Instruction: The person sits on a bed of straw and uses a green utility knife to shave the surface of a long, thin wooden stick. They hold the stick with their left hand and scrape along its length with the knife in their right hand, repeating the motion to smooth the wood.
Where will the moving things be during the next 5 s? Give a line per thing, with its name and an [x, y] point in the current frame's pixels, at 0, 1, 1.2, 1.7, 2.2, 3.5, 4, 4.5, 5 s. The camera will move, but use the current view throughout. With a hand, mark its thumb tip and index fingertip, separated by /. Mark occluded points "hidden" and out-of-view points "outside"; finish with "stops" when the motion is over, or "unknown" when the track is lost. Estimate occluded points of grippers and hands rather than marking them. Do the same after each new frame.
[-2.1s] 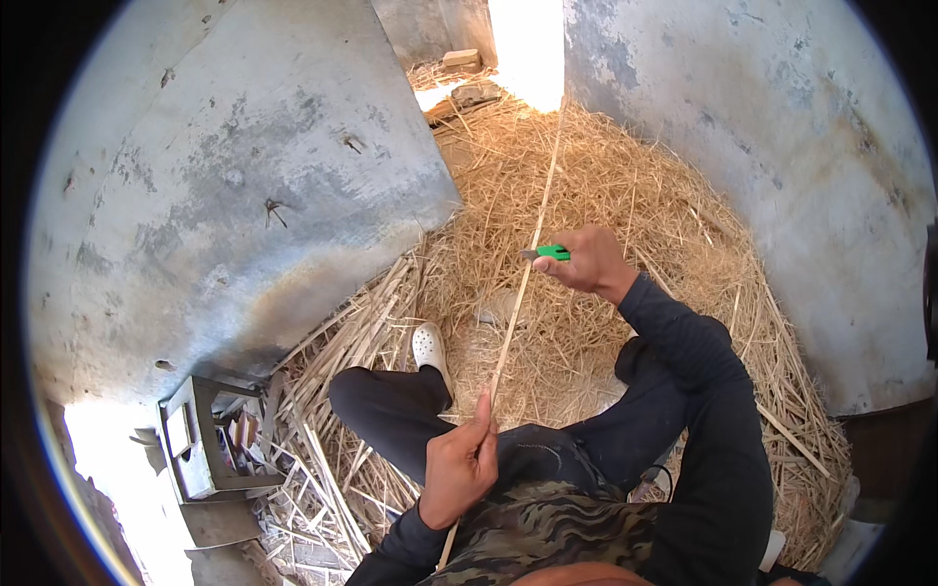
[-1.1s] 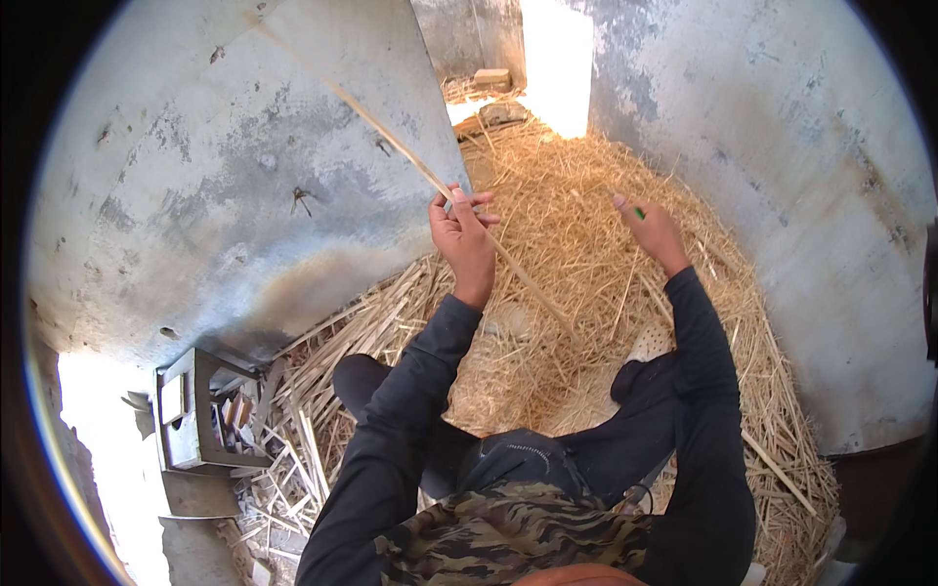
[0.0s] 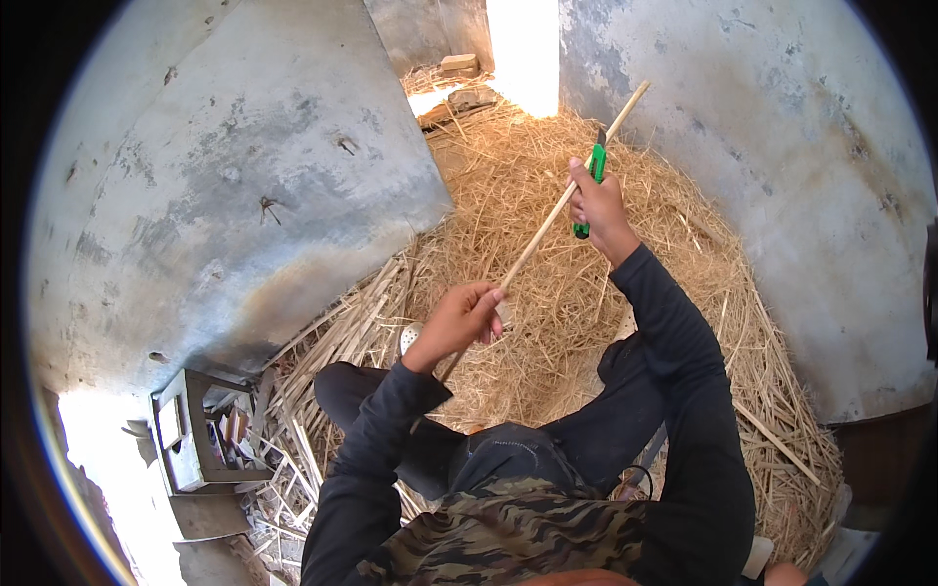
long thin wooden stick: [510, 277] [486, 305] [515, 356] [477, 300] [482, 310] [514, 354] [469, 320] [479, 323] [477, 324]
green utility knife: [594, 179] [524, 259] [624, 162] [521, 261] [516, 288] [592, 176] [522, 289] [527, 251] [518, 282]
left hand: [499, 290]/[504, 293] [482, 301]/[491, 317] [490, 353]/[496, 370] [467, 310]/[482, 332] [470, 312]/[485, 334] [491, 409]/[497, 434] [461, 351]/[479, 365] [471, 354]/[486, 369] [465, 366]/[482, 384]
right hand: [573, 161]/[570, 185] [502, 274]/[542, 255] [587, 162]/[609, 188] [495, 291]/[539, 274] [490, 307]/[530, 285] [576, 170]/[604, 190] [502, 295]/[537, 283] [502, 272]/[541, 268] [501, 278]/[539, 268]

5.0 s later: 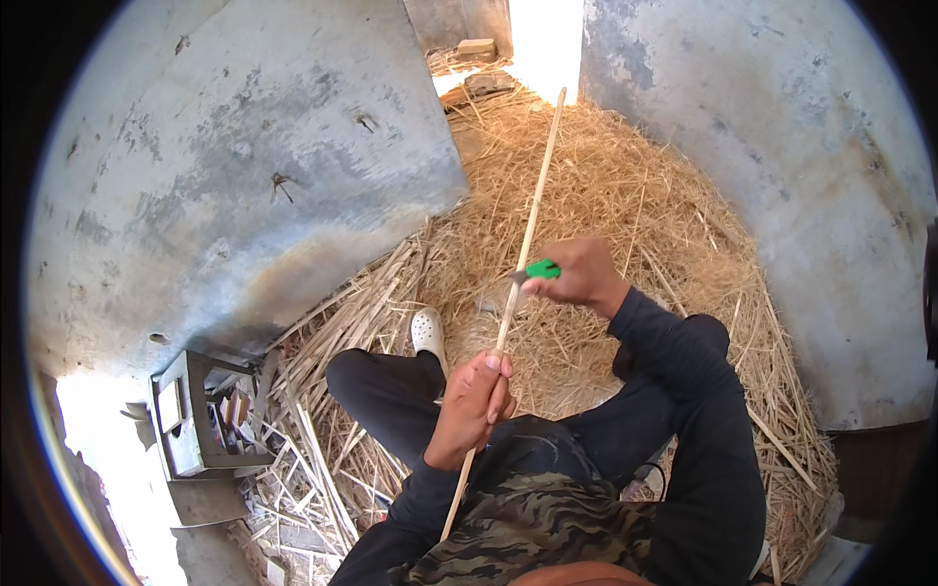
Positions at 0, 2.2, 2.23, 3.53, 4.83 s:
green utility knife: [547, 270] [595, 216] [583, 238] [555, 236] [570, 230]
left hand: [495, 355]/[512, 375] [499, 367]/[514, 360] [499, 362]/[515, 354] [491, 369]/[519, 365] [521, 356]/[517, 324]
right hand: [531, 264]/[566, 256] [576, 221]/[609, 234] [560, 249]/[592, 251] [538, 243]/[575, 246] [538, 260]/[578, 256]

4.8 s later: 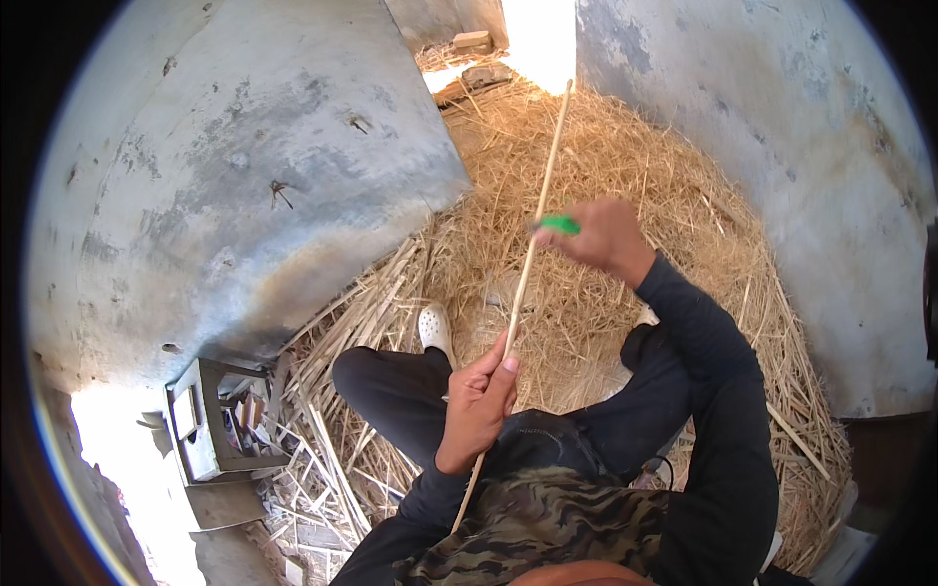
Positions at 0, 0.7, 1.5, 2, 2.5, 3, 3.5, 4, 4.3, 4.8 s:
long thin wooden stick: [516, 308] [506, 316] [503, 320] [499, 319] [499, 322] [512, 323] [536, 335] [494, 310] [495, 293] [501, 305]
green utility knife: [564, 224] [547, 219] [544, 238] [538, 249] [543, 234] [559, 196] [622, 153] [633, 154] [539, 254] [541, 233]
left hand: [515, 356]/[512, 323] [513, 380]/[504, 340] [503, 382]/[496, 346] [503, 391]/[496, 353] [498, 385]/[489, 344] [508, 402]/[503, 360] [513, 411]/[514, 373] [484, 367]/[488, 340] [490, 335]/[502, 308] [513, 369]/[497, 324]
right hand: [531, 257]/[575, 250] [528, 233]/[563, 230] [519, 254]/[554, 251] [514, 273]/[527, 260] [516, 269]/[558, 251] [541, 205]/[582, 206] [603, 151]/[635, 168] [612, 143]/[636, 172] [519, 268]/[562, 254] [514, 257]/[541, 248]

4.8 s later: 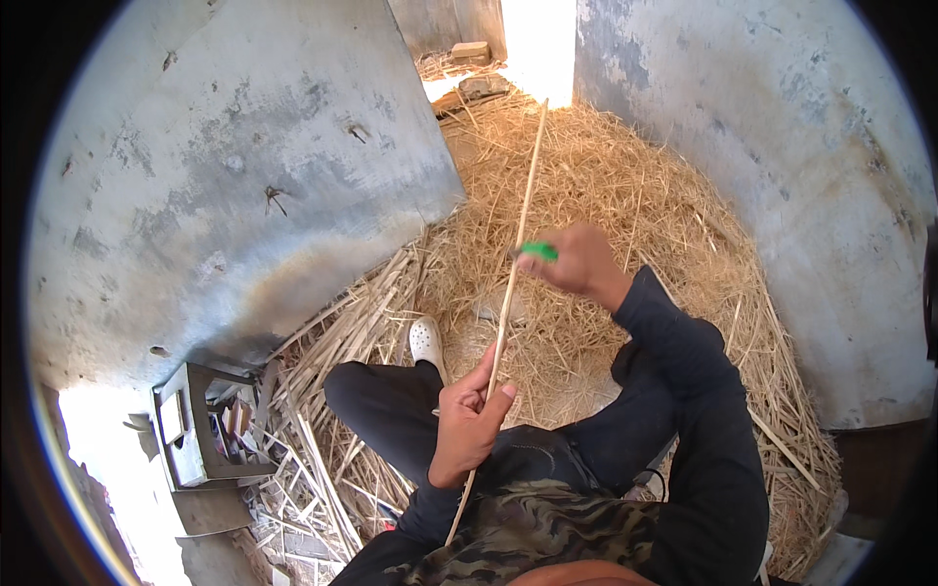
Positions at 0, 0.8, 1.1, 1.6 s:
long thin wooden stick: [503, 324] [542, 354] [499, 337] [491, 326]
green utility knife: [544, 252] [612, 185] [535, 286] [531, 272]
left hand: [514, 388]/[498, 342] [530, 432]/[521, 388] [500, 407]/[492, 369] [489, 388]/[487, 347]
right hand: [517, 276]/[543, 267] [581, 183]/[605, 212] [513, 297]/[538, 286] [509, 285]/[547, 279]

